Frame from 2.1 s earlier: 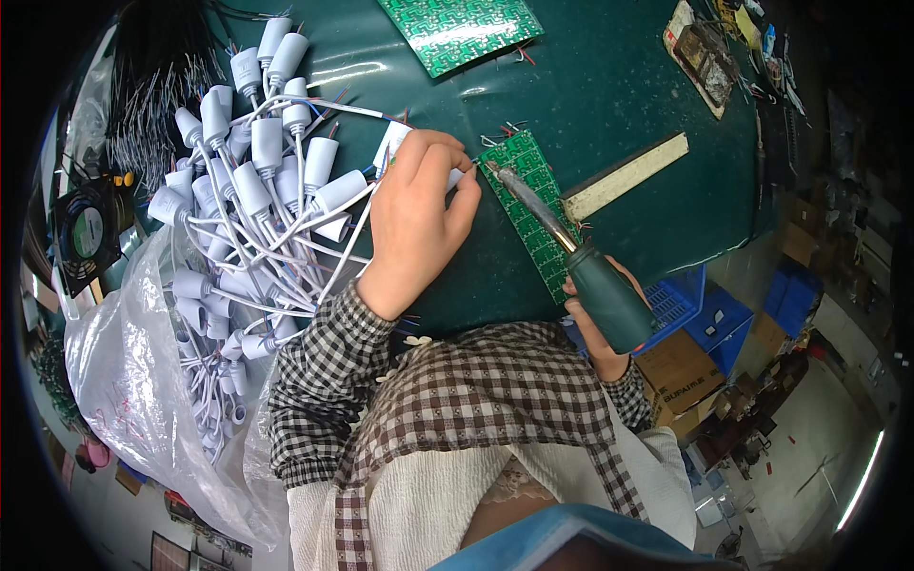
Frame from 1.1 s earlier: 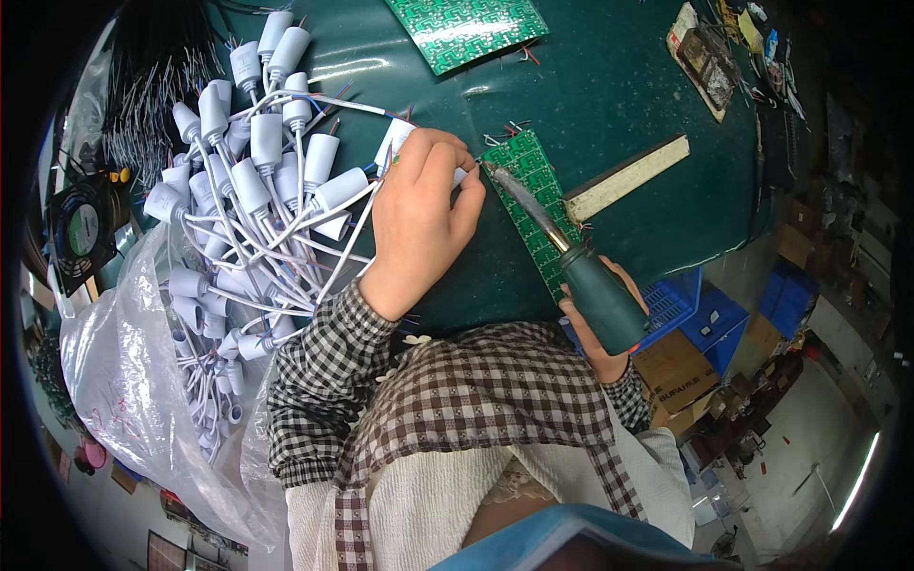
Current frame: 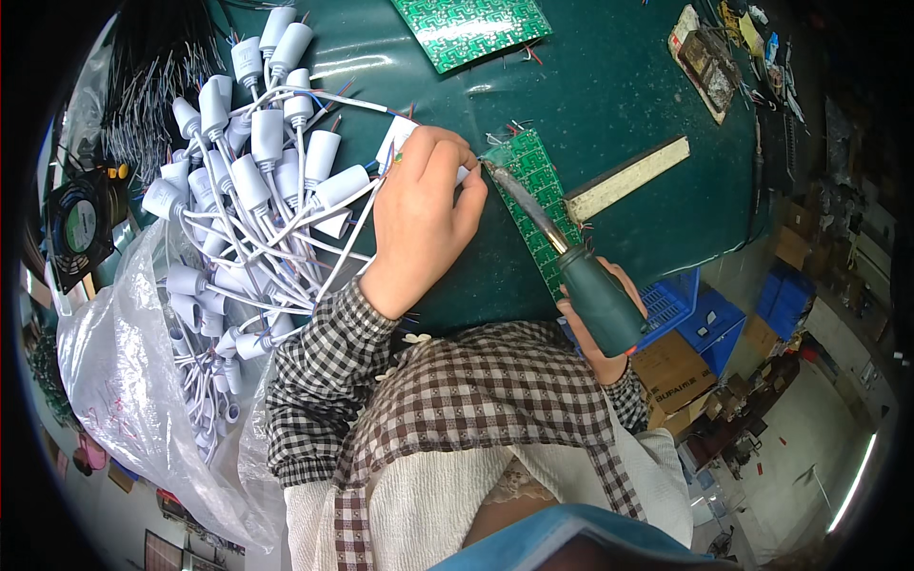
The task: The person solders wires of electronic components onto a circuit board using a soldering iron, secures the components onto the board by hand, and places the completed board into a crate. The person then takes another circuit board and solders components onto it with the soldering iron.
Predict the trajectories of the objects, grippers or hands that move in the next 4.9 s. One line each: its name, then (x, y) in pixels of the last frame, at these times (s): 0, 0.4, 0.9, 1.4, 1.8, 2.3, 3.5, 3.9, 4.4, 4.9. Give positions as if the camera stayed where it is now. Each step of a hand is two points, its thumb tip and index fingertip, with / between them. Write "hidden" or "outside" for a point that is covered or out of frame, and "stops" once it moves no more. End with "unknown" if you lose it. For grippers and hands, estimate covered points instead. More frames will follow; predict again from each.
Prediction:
green soldering gun: (584, 278) (600, 278) (635, 272) (650, 262) (657, 268) (637, 290) (654, 222) (663, 251) (678, 273) (661, 255)
white lamp socket with cable: (397, 138) (397, 138) (397, 138) (397, 138) (397, 138) (397, 138) (378, 131) (146, 156) (397, 199) (523, 283)
right hand: (547, 302)/(571, 270) (557, 304)/(587, 266) (608, 299)/(604, 270) (627, 296)/(622, 258) (648, 288)/(631, 248) (621, 323)/(610, 266) (651, 257)/(637, 223) (651, 274)/(639, 237) (666, 295)/(655, 249) (617, 280)/(627, 239)

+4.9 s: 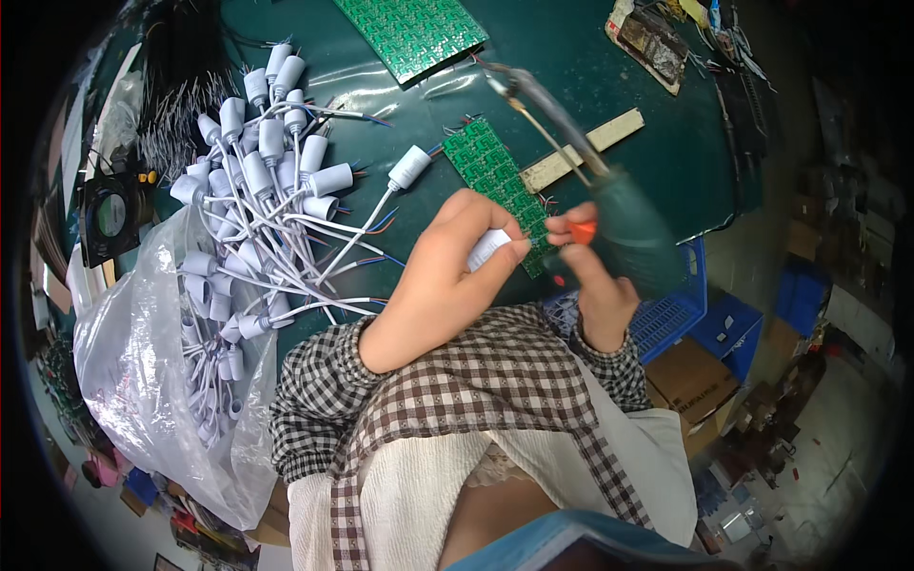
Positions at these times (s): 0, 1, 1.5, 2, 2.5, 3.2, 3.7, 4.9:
green soldering gun: (618, 207) (592, 190) (580, 205) (621, 226) (610, 252) (580, 273) (580, 255) (590, 258)
white lamp socket with cable: (488, 250) (505, 256) (472, 247) (453, 214) (437, 185) (438, 185) (440, 184) hidden
left hand: (518, 250)/(510, 237) (519, 263)/(512, 244) (497, 246)/(492, 241) (448, 184)/(441, 175) stops
right hand: (579, 237)/(584, 199) (537, 232)/(555, 206) (518, 236)/(533, 215) (569, 256)/(580, 233) (589, 274)/(591, 235) (537, 304)/(563, 260) (549, 287)/(560, 254) (559, 288)/(568, 250)

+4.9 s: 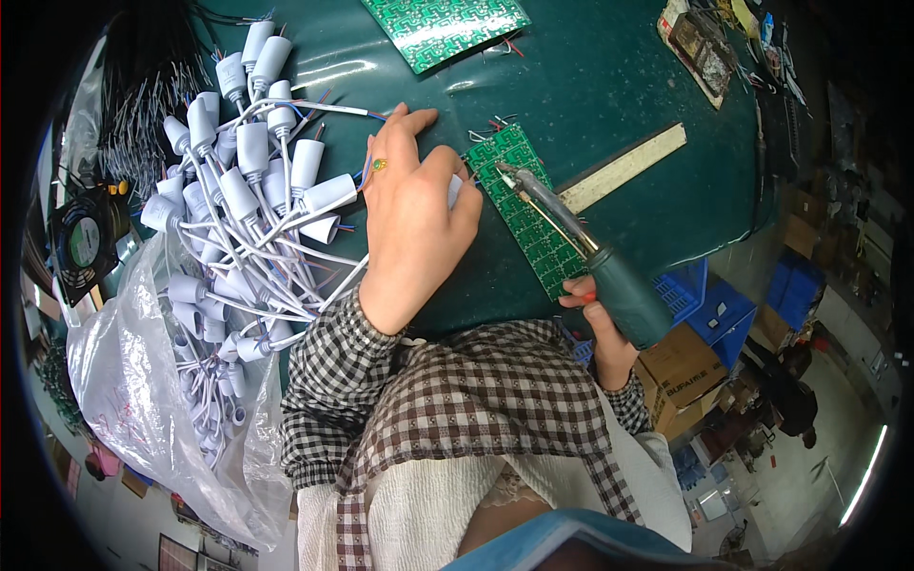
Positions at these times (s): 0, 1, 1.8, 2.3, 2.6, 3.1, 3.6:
green soldering gun: (611, 278) (647, 250) (639, 264) (619, 276) (616, 277) (602, 280) (597, 277)
right hand: (576, 306)/(590, 267) (631, 273)/(613, 255) (621, 286)/(615, 249) (586, 307)/(597, 266) (580, 308)/(594, 265) (562, 313)/(586, 264) (553, 312)/(580, 261)

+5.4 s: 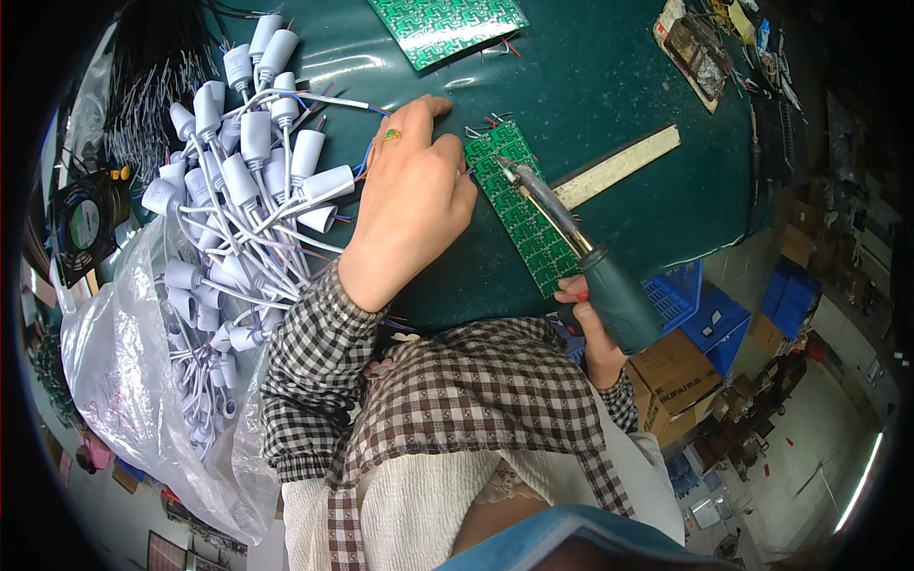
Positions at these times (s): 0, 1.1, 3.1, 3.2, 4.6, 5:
green soldering gun: (606, 276) (643, 260) (638, 280) (638, 281) (643, 273) (616, 246)
white lamp socket with cable: hidden (436, 192) (442, 179) (441, 176) (444, 163) (444, 163)
white lamp socket with cable: hidden hidden hidden hidden (453, 246) (510, 279)
left hand: (455, 173)/(448, 161) (308, 166)/(285, 133) (381, 210)/(391, 179) (378, 198)/(390, 165) (477, 245)/(469, 237) (534, 288)/(528, 270)
right hand: (577, 300)/(574, 275) (620, 283)/(609, 263) unknown

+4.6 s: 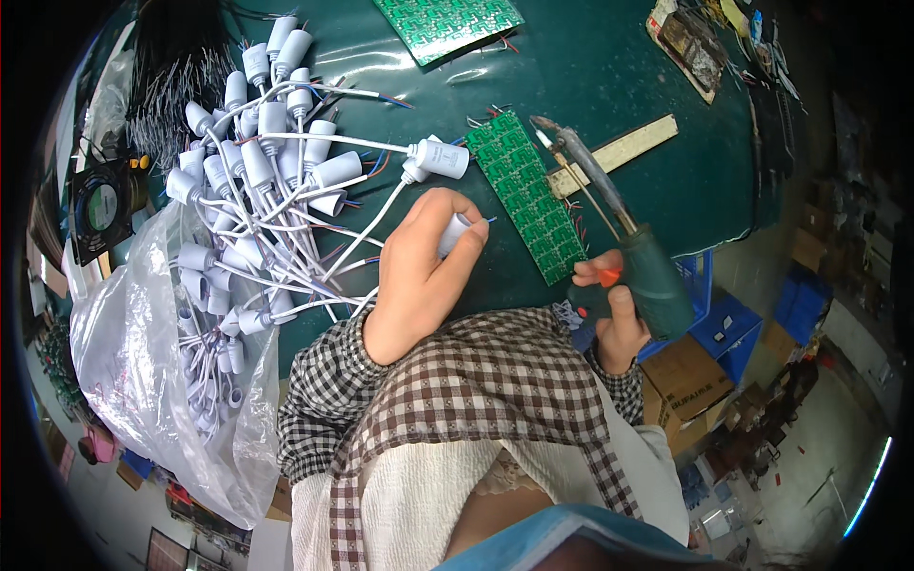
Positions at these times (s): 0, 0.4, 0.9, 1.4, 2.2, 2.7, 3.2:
green soldering gun: (644, 258) (616, 233) (621, 219) (587, 232) (620, 275) (609, 285) (586, 288)
white lamp socket with cable: (454, 234) (510, 265) (527, 257) (472, 233) hidden hidden hidden
left hand: (477, 232)/(470, 225) (534, 273)/(527, 256) (540, 274)/(533, 254) (487, 232)/(478, 219) (463, 183)/(455, 183) stops
right hand: (613, 287)/(613, 245) (557, 263)/(569, 240) (567, 248)/(582, 228) (534, 255)/(570, 217) (573, 298)/(605, 253) (569, 308)/(597, 261) (544, 310)/(574, 272)

